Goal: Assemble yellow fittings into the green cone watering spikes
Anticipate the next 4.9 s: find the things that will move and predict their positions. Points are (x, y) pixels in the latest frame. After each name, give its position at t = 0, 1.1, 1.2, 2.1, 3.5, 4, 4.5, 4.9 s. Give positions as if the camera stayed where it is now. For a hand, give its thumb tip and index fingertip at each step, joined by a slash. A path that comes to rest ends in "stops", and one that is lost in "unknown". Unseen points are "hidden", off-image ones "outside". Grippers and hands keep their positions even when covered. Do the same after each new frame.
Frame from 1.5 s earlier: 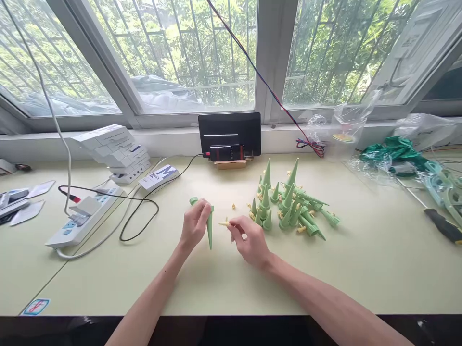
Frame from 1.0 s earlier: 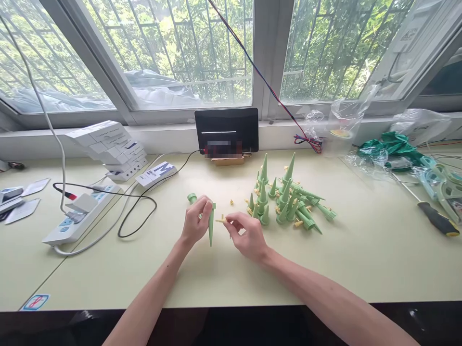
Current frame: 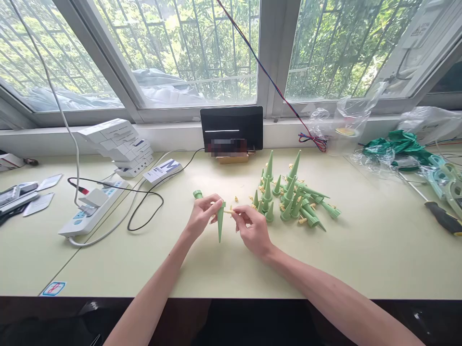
left hand: (222, 202)/(222, 211) (224, 203)/(224, 212) (224, 203)/(225, 212) (226, 205)/(226, 214) (229, 209)/(230, 216) (228, 207)/(229, 214) stops
right hand: (234, 215)/(232, 215) (236, 212)/(235, 214) (236, 212)/(235, 214) (236, 211)/(238, 217) (236, 211)/(242, 225) (237, 210)/(239, 223) (236, 213)/(233, 214) (236, 213)/(234, 216)

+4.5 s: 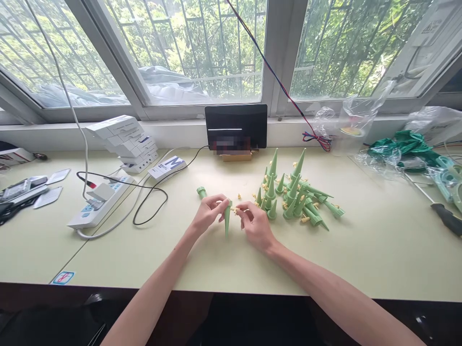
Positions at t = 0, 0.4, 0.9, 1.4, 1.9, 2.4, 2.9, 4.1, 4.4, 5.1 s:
left hand: (230, 201)/(230, 210) (231, 206)/(231, 209) (232, 207)/(232, 209) (234, 208)/(233, 211) (234, 209)/(233, 213) (231, 203)/(230, 209) (233, 207)/(232, 208) (236, 210)/(236, 212) (236, 211)/(236, 213) (233, 204)/(232, 209)
right hand: (239, 209)/(236, 211) (239, 210)/(237, 213) (240, 210)/(238, 216) (240, 210)/(240, 220) (241, 208)/(246, 223) (240, 207)/(237, 209) (240, 208)/(237, 213) (242, 207)/(248, 222) (242, 206)/(249, 223) (241, 207)/(238, 210)

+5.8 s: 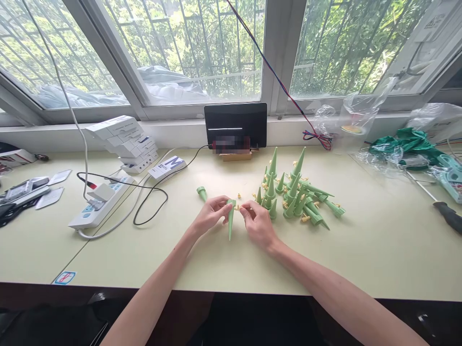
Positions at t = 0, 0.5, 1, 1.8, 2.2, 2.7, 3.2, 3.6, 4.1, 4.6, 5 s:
right hand: (242, 208)/(241, 215) (243, 207)/(244, 220) (243, 206)/(249, 222) (241, 208)/(238, 213) (243, 208)/(242, 218) (244, 205)/(247, 220) (241, 205)/(240, 214) (241, 207)/(241, 217) (241, 206)/(245, 221) (239, 208)/(237, 214) (239, 211)/(232, 208)

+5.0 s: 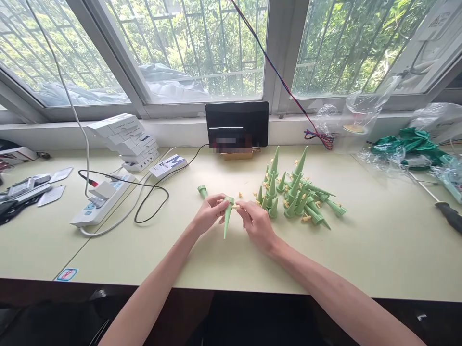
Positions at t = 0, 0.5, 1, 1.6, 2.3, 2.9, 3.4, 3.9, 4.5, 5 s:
left hand: (230, 200)/(231, 207) (232, 205)/(234, 210) (235, 208)/(234, 211) (236, 206)/(236, 211) (234, 205)/(233, 206) (223, 197)/(223, 201) (215, 193)/(213, 203) (218, 195)/(213, 206) (217, 195)/(213, 206) (221, 199)/(221, 205)
right hand: (240, 210)/(233, 207) (242, 208)/(241, 221) (240, 206)/(242, 221) (240, 205)/(242, 219) (241, 209)/(239, 210) (241, 210)/(239, 213) (241, 213)/(239, 215) (237, 205)/(230, 204) (244, 199)/(236, 199) (242, 206)/(230, 206)

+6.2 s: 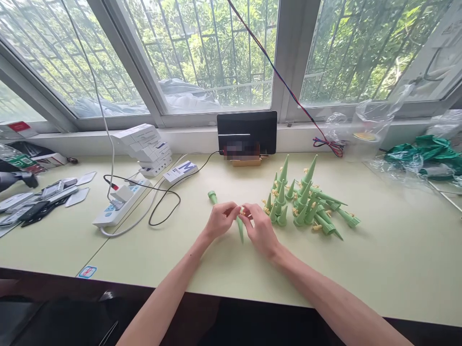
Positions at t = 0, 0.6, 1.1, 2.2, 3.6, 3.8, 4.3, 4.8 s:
green cone watering spike: (240, 228) (240, 228) (240, 228) (240, 228) (234, 219) stops
left hand: (240, 208)/(238, 218) (244, 210)/(244, 216) (242, 206)/(238, 216) (234, 200)/(235, 198) (237, 205)/(236, 206) stops

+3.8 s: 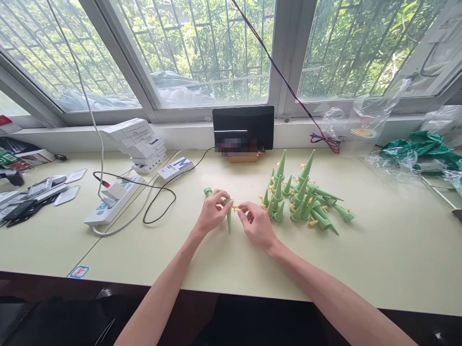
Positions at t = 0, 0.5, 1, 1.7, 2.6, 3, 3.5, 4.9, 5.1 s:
right hand: (240, 211)/(237, 211) (244, 209)/(242, 209) (242, 209)/(240, 210) (241, 208)/(239, 210) (242, 208)/(237, 209) (241, 207)/(239, 209) (240, 208)/(239, 210) (241, 205)/(244, 219) (242, 204)/(244, 218)

